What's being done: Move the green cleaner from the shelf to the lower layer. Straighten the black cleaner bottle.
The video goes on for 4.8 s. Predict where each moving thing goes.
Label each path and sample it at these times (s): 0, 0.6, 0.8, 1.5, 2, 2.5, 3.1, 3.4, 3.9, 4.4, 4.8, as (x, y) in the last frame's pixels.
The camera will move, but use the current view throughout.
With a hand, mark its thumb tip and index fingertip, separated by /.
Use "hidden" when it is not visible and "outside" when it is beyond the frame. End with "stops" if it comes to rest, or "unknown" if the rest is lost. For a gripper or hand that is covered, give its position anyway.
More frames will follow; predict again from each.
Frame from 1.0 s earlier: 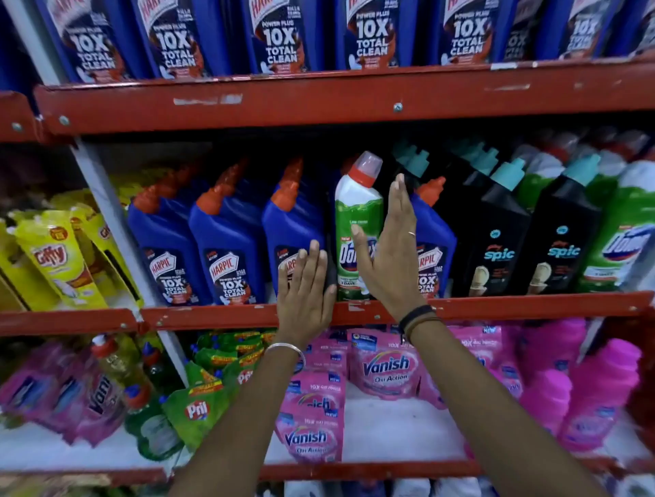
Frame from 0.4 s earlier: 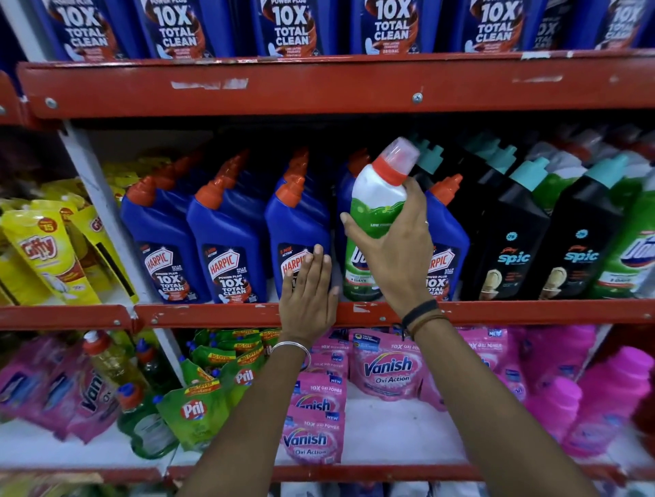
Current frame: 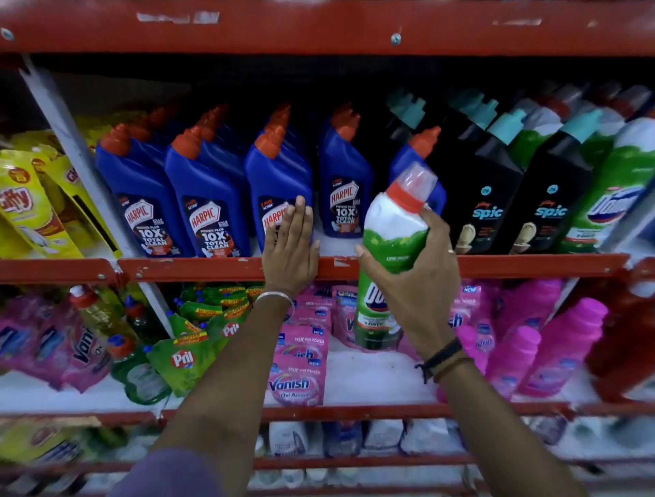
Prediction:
green Domex cleaner bottle: (391, 258) (373, 343) (374, 348) (380, 355) stops
blue Harpic cleaner bottle: (418, 172) (418, 172) (418, 172) (404, 188) (362, 178) (341, 191) (353, 195) stops
black Spic cleaner bottle: (549, 187) (549, 187) (549, 187) (549, 187) (549, 187) (549, 187) (549, 187) (543, 188) (586, 159) (435, 169) (409, 187)
right hand: (360, 244)/(416, 211) (356, 340)/(387, 315) (357, 346)/(392, 322) (373, 202)/(441, 168) (342, 164)/(384, 144) (319, 175)/(365, 164) (553, 144)/(612, 133) (530, 158)/(574, 153) (563, 125)/(628, 110) (415, 127)/(460, 115) (391, 156)/(434, 144)

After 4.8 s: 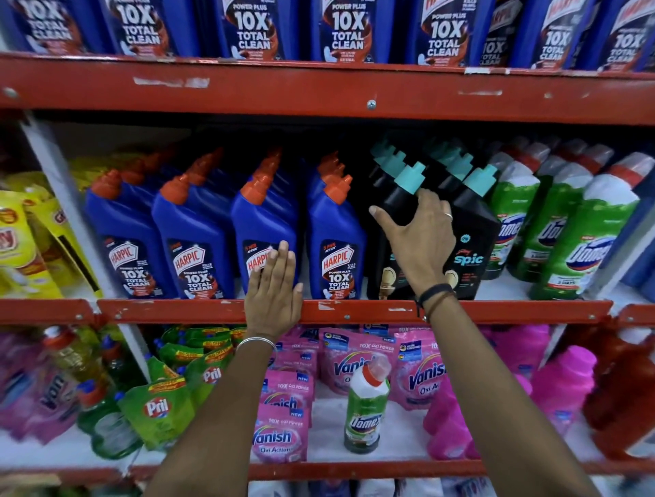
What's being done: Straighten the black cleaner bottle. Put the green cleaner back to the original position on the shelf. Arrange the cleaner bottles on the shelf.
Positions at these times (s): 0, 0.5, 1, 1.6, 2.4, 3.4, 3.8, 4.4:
green Domex cleaner bottle: (366, 405) (366, 405) (365, 402) (409, 379) (550, 222) (531, 229) stops
left hand: (294, 279)/(282, 246) (296, 280)/(285, 247) (295, 278)/(282, 246) (294, 280)/(281, 247) (295, 279)/(283, 244) (301, 280)/(289, 247) (345, 206)/(301, 183) (340, 202)/(322, 188)
right hand: (372, 206)/(414, 194) (395, 235)/(419, 221) (337, 402)/(384, 375) (381, 375)/(428, 347) (520, 200)/(585, 178) (510, 213)/(569, 212) (391, 222)/(432, 193) (380, 198)/(411, 196)

